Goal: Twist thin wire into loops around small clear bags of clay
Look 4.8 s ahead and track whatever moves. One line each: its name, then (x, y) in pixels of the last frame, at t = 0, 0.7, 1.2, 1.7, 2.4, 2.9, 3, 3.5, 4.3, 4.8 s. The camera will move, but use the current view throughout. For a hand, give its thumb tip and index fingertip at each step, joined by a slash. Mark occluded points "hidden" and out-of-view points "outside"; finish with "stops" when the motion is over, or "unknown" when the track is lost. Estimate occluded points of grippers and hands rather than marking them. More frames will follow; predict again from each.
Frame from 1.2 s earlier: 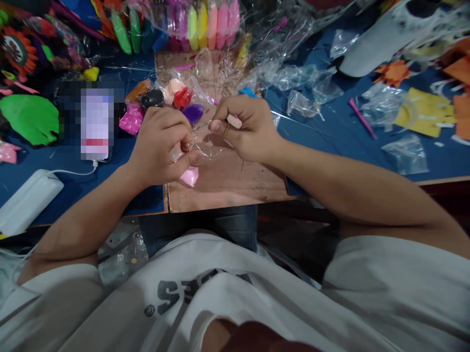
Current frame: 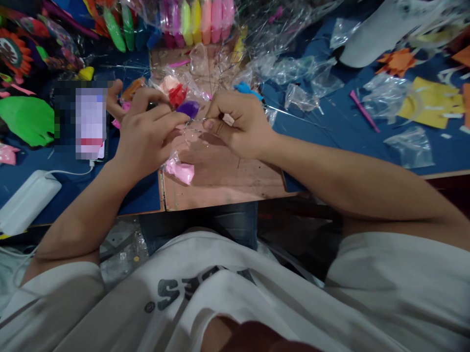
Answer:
thin silver wire loop frame: (195, 130) (202, 134) (201, 119) (195, 120) (196, 123) (194, 124) (194, 123) (190, 124) (188, 121) (183, 129)
left hand: (184, 136)/(187, 121) (185, 140)/(189, 128) (187, 129)/(190, 105) (183, 123)/(183, 96) (191, 122)/(197, 119) (191, 138)/(185, 137) (190, 141)/(185, 135) (190, 131)/(173, 137) (169, 98)/(186, 118) (170, 102)/(175, 118)
right hand: (193, 127)/(214, 131) (206, 121)/(217, 129) (207, 111)/(226, 116) (205, 111)/(220, 117) (202, 110)/(214, 120) (206, 108)/(217, 115) (206, 109)/(216, 115) (203, 114)/(211, 117) (201, 118)/(211, 124) (195, 149)/(207, 142)

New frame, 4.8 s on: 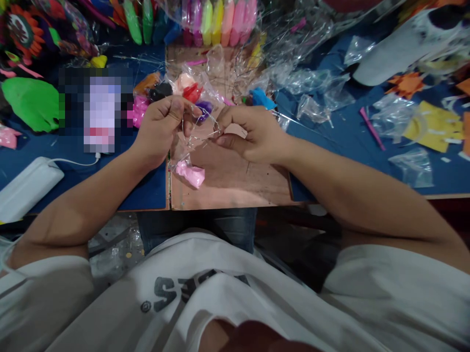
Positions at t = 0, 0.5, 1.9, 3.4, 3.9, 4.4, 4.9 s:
thin silver wire loop frame: (198, 127) (198, 132) (210, 147) (205, 147) (210, 140) (209, 150) (216, 145)
left hand: (191, 98)/(190, 115) (191, 100)/(186, 125) unknown
right hand: (208, 149)/(220, 142) (220, 154)/(228, 147) (217, 143)/(228, 150) (221, 136)/(225, 148) (224, 120)/(228, 139) (216, 128)/(217, 148) (217, 121)/(225, 140)

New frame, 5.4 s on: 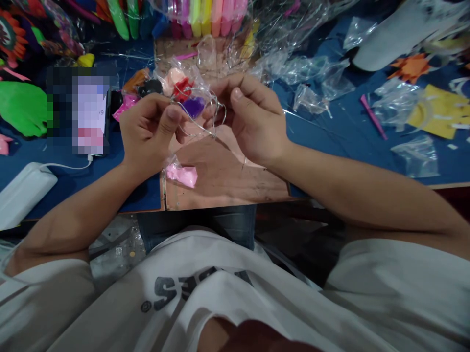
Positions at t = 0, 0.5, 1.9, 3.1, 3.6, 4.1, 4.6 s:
thin silver wire loop frame: (201, 114) (205, 117) (204, 124) (195, 144) (204, 120) (198, 122) (202, 126)
left hand: (178, 121)/(184, 122) (187, 112)/(190, 129) (189, 112)/(192, 132) (187, 124)/(175, 144) (189, 121)/(165, 105) (193, 113)/(186, 97) (199, 130)/(179, 129)
right hand: (223, 97)/(213, 97) (208, 114)/(213, 110) (202, 121)/(218, 127) (203, 128)/(218, 135) (208, 114)/(226, 123) (208, 122)/(220, 126) (206, 118)/(221, 119)

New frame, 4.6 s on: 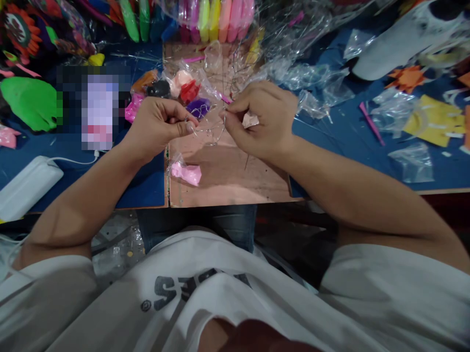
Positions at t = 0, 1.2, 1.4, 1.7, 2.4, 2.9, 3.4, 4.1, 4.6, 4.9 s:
thin silver wire loop frame: (208, 125) (210, 112) (209, 116) (210, 116) (212, 117) (211, 113) (207, 120) (206, 123) (214, 123) (217, 122)
left hand: (205, 129)/(185, 128) (208, 111)/(193, 97) (207, 110)/(189, 101) (211, 115)/(185, 108) (210, 128)/(184, 107) (205, 115)/(194, 106) (203, 116)/(194, 105) (200, 124)/(189, 119) (207, 131)/(195, 128) (203, 130)/(205, 121)
right hand: (213, 117)/(226, 119) (216, 107)/(231, 115) (209, 110)/(227, 118) (211, 112)/(232, 116) (212, 118)/(232, 118) (214, 113)/(229, 117) (218, 117)/(233, 126) (223, 120)/(228, 123) (218, 112)/(231, 118) (229, 106)/(240, 119)

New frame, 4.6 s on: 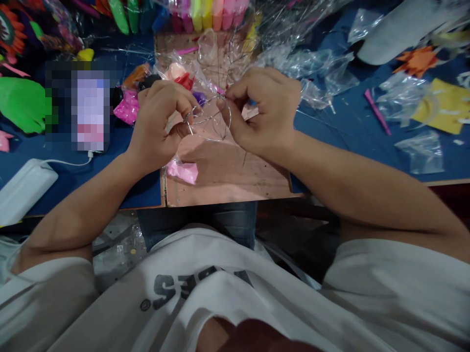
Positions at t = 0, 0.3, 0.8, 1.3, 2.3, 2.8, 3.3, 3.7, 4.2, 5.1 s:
thin silver wire loop frame: (208, 118) (210, 117) (216, 122) (213, 123) (211, 128) (214, 114) (205, 113) (200, 114) (204, 114) (208, 114)
left hand: (201, 127)/(189, 125) (195, 127)/(197, 117) (204, 140)/(199, 121) (197, 134)/(199, 115) (190, 125)/(186, 138) (187, 123)/(180, 104) (187, 104)/(189, 90) (187, 95)/(186, 98) (184, 115)/(180, 113) (195, 112)/(182, 114)
right hand: (211, 107)/(226, 113) (222, 100)/(234, 113) (208, 110)/(226, 119) (211, 113)/(224, 120) (218, 114)/(226, 118) (226, 98)/(238, 115) (217, 108)/(231, 119) (219, 112)/(228, 124) (211, 114)/(229, 121) (219, 108)/(235, 120)

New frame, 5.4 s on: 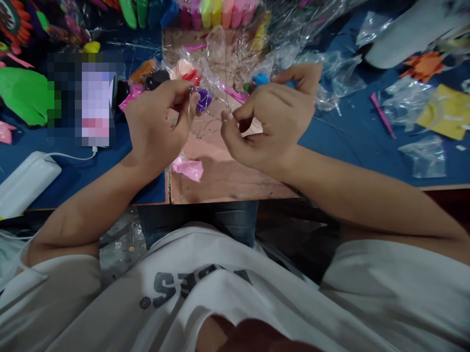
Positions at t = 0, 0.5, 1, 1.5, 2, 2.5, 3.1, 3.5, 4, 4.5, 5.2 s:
thin silver wire loop frame: (204, 112) (211, 109) (207, 112) (207, 117) (200, 108) (190, 130) (194, 146) (192, 151) (205, 160) (204, 166) (196, 158)
left hand: (210, 102)/(196, 98) (207, 107)/(198, 104) (203, 109)/(209, 96) (204, 111)/(206, 109) (190, 94)/(193, 95) unknown
right hand: (216, 120)/(232, 130) (215, 108)/(229, 114) (209, 110)/(221, 107) (223, 111)/(214, 103) (214, 113)/(213, 105) (217, 116)/(211, 120) (219, 117)/(209, 122) (209, 136)/(201, 143) (218, 128)/(213, 123) (215, 134)/(218, 133) (212, 122)/(233, 129)

